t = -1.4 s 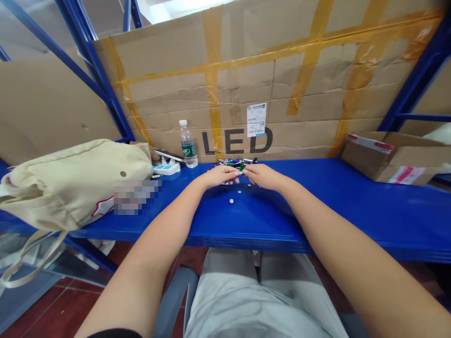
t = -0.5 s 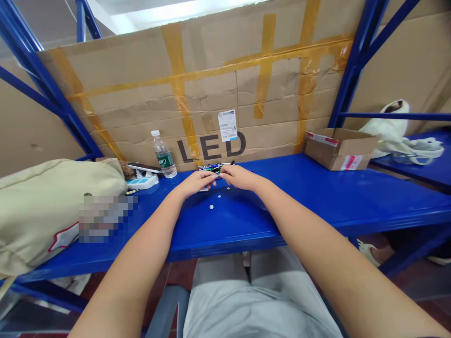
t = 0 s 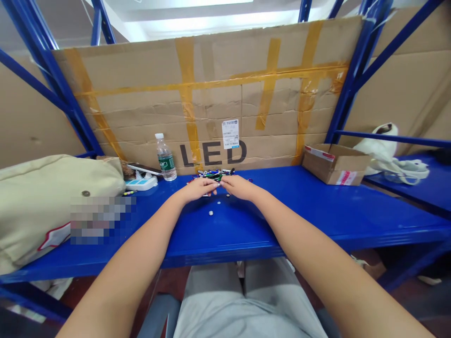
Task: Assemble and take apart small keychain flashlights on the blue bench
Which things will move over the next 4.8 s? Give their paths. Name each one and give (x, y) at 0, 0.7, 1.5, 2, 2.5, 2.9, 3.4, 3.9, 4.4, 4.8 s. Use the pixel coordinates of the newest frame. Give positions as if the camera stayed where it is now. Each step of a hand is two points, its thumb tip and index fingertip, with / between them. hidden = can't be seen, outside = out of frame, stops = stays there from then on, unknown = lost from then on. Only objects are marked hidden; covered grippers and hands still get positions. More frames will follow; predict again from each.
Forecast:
silver flashlight body: (217, 184) (216, 181) (217, 182) (212, 185) (208, 190) (210, 189) (212, 190) (212, 190) (213, 190) (220, 187)
left hand: (221, 186)/(218, 192) (217, 181)/(216, 187) (223, 184)/(221, 189) (217, 185)/(220, 183) (206, 191)/(214, 188) (209, 192)/(214, 188) (213, 191)/(216, 188) (212, 192)/(215, 188) (213, 191)/(216, 194) (221, 187)/(220, 191)
right hand: (221, 182)/(224, 189) (220, 179)/(223, 185) (222, 179)/(225, 187) (231, 172)/(233, 180) (233, 179)/(236, 184) (238, 177)/(240, 183) (253, 181)/(247, 176) (251, 184)/(247, 180) (249, 186)/(250, 188) (229, 185)/(228, 186)

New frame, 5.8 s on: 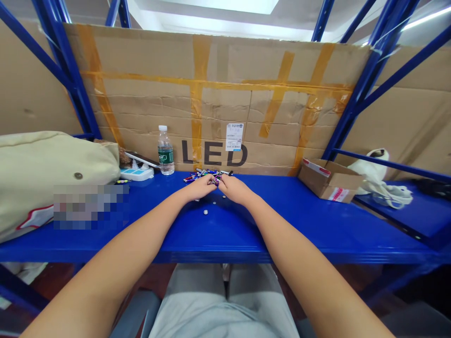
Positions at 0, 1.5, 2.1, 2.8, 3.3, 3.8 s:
silver flashlight body: hidden (191, 199) (197, 196) (205, 192) (210, 189) (210, 190)
button cell battery: (239, 198) (239, 198) (239, 198) (237, 198) (218, 184) (215, 184)
purple keychain flashlight: (216, 181) (241, 176) (248, 176) stops
left hand: (216, 186)/(215, 185) (203, 187)/(201, 187) (198, 198)/(199, 196) (208, 194)/(209, 192) (215, 191)/(215, 188) (215, 191)/(215, 186)
right hand: (219, 182)/(220, 185) (242, 173)/(241, 177) (246, 178)/(244, 176) (238, 200)/(241, 200) (220, 186)/(218, 186) (217, 185)/(215, 186)

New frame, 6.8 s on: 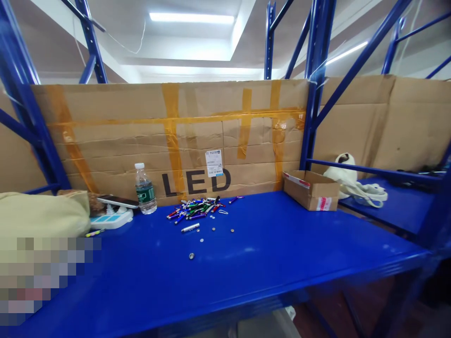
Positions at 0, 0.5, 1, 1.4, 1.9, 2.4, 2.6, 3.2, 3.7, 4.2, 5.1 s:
silver flashlight body: (190, 228) (190, 228) (190, 228) (190, 226) (197, 224) (196, 221) (196, 220) (191, 215) (187, 216) (190, 216) (194, 219)
button cell battery: (214, 229) (214, 229) (214, 229) (213, 228) (213, 226) (204, 216) (201, 217) (197, 214) hidden hidden hidden

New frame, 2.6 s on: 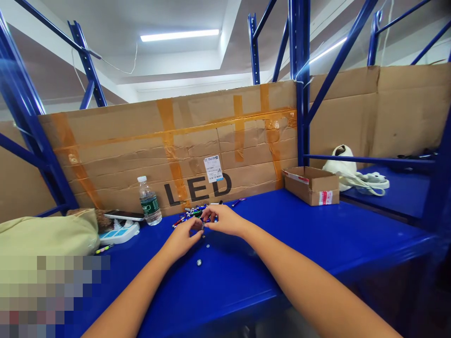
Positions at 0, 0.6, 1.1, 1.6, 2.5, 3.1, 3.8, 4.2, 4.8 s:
silver flashlight body: (201, 227) (196, 222) (192, 224) (194, 223) (199, 226) (197, 226) (197, 227) stops
button cell battery: (204, 237) (204, 237) (204, 237) (204, 236) (209, 237) (202, 224) hidden hidden hidden
button cell battery: (238, 233) (238, 233) (238, 233) (238, 233) (238, 233) (238, 233) (238, 233) (237, 233) (207, 228)
left hand: (203, 231)/(204, 229) (197, 224)/(199, 221) (194, 223)/(196, 219) (195, 225)/(198, 223) (197, 230)/(199, 229) (197, 233)/(199, 231) (196, 231)/(197, 229) (197, 232)/(198, 230) (199, 234)/(202, 231)
right hand: (208, 225)/(202, 220) (205, 223)/(201, 221) (207, 220)/(202, 216) (207, 237)/(203, 238) (212, 238)/(209, 238) (204, 225)/(202, 224) (233, 230)/(236, 228) (236, 235)/(239, 237) (208, 229)/(208, 231)

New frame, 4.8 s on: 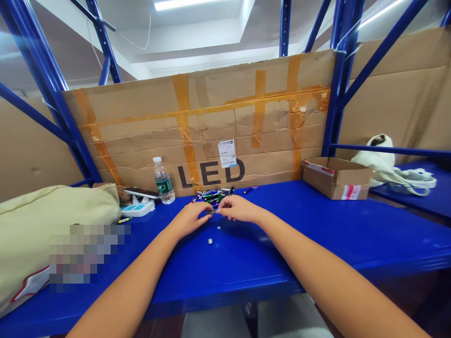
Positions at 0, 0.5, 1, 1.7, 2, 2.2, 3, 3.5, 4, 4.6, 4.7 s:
silver flashlight end cap: (210, 240) (210, 240) (210, 240) (210, 240) (210, 240) (210, 240) (211, 236) (218, 212) stops
button cell battery: (218, 227) (218, 227) (219, 227) (220, 224) (216, 214) (216, 213) hidden hidden hidden hidden hidden
right hand: (220, 211)/(220, 213) (219, 212)/(221, 212) (221, 227)/(219, 226) (221, 224)/(221, 227) (218, 213)/(218, 216) (217, 212)/(218, 214) (212, 237)/(210, 236) (222, 214)/(220, 213) stops

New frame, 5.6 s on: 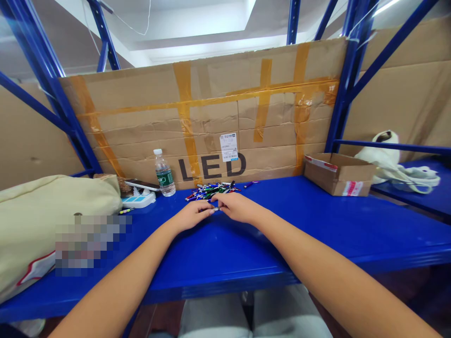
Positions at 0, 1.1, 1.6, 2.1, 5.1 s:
silver flashlight end cap: (218, 208) (217, 199) (218, 203) (219, 201) (224, 207)
left hand: (214, 211)/(217, 213) (213, 203)/(216, 202) stops
right hand: (223, 206)/(211, 203) (219, 201)/(217, 200) (218, 205)/(219, 206) (218, 199)/(220, 204) (243, 199)/(243, 201)

